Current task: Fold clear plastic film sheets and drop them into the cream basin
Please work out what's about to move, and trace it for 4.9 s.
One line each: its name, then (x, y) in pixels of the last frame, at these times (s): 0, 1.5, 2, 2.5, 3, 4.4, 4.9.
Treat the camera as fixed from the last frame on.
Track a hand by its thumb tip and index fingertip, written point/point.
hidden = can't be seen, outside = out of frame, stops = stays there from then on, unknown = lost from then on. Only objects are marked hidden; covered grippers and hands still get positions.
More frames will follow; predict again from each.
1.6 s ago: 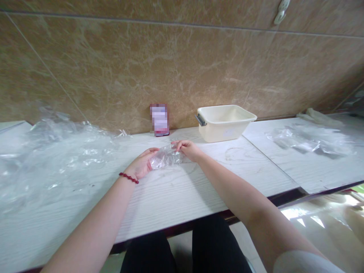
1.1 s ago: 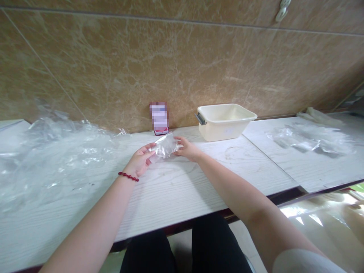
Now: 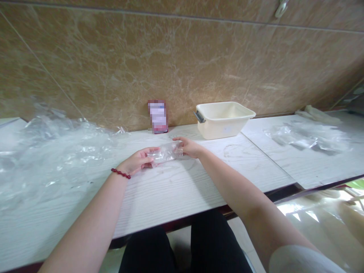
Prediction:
clear plastic film sheet: (166, 153) (167, 154) (165, 155) (164, 156) (161, 144) hidden hidden
left hand: (157, 159)/(160, 150) (157, 154)/(159, 152) (161, 159)/(160, 150) (163, 161)/(158, 149) (161, 152)/(152, 140) (162, 151)/(163, 145) (163, 150)/(164, 147)
right hand: (174, 151)/(172, 140) (181, 152)/(173, 148) (160, 163)/(157, 153) (167, 155)/(170, 146) (163, 151)/(160, 158) (231, 107)/(233, 108) unknown

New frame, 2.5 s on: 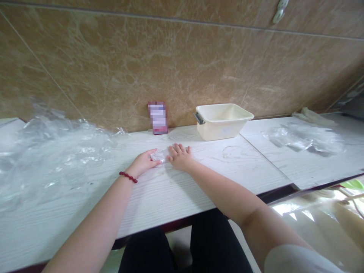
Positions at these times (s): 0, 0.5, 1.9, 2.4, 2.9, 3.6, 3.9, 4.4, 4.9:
clear plastic film sheet: (164, 157) (161, 145) hidden hidden hidden hidden hidden hidden hidden
clear plastic film sheet: hidden hidden hidden hidden hidden hidden (69, 149) (26, 145) (77, 131)
left hand: (163, 162)/(158, 150) (161, 153)/(152, 141) (163, 152)/(163, 146) (163, 151)/(164, 148) (163, 152)/(165, 149) (86, 149)/(77, 145) (76, 150)/(72, 155) outside (62, 92)/(69, 104)
right hand: (167, 155)/(170, 146) (163, 152)/(160, 159) (230, 109)/(232, 110) unknown

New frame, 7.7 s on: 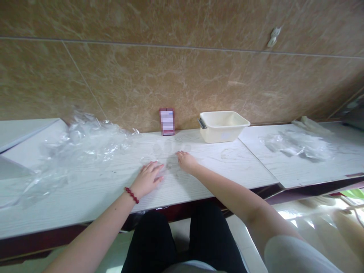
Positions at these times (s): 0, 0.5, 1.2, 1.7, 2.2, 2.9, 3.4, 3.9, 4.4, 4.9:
clear plastic film sheet: (166, 162) (163, 160) (161, 160) (162, 160) (162, 159) (164, 161) (165, 161) (166, 161) (173, 157) (179, 156)
left hand: (162, 177)/(163, 166) (157, 189)/(157, 168) (145, 158)/(139, 157) (145, 158)/(143, 154) (152, 154)/(146, 146) (153, 165)/(154, 160) (153, 169)/(155, 161) (152, 169)/(154, 159) (170, 153)/(171, 148) (180, 146)/(180, 145)
right hand: (179, 159)/(176, 154) (173, 155)/(176, 146) (155, 164)/(157, 155) (155, 165)/(153, 163) (154, 157)/(149, 149) (165, 161)/(161, 163) (167, 160)/(162, 160) (175, 156)/(174, 152) (189, 144)/(189, 145) (185, 146)/(186, 140)

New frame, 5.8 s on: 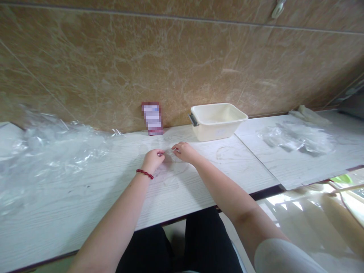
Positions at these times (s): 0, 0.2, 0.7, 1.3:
right hand: (174, 152)/(172, 150) (173, 153)/(170, 151) (172, 157)/(169, 152) (172, 159)/(170, 153)

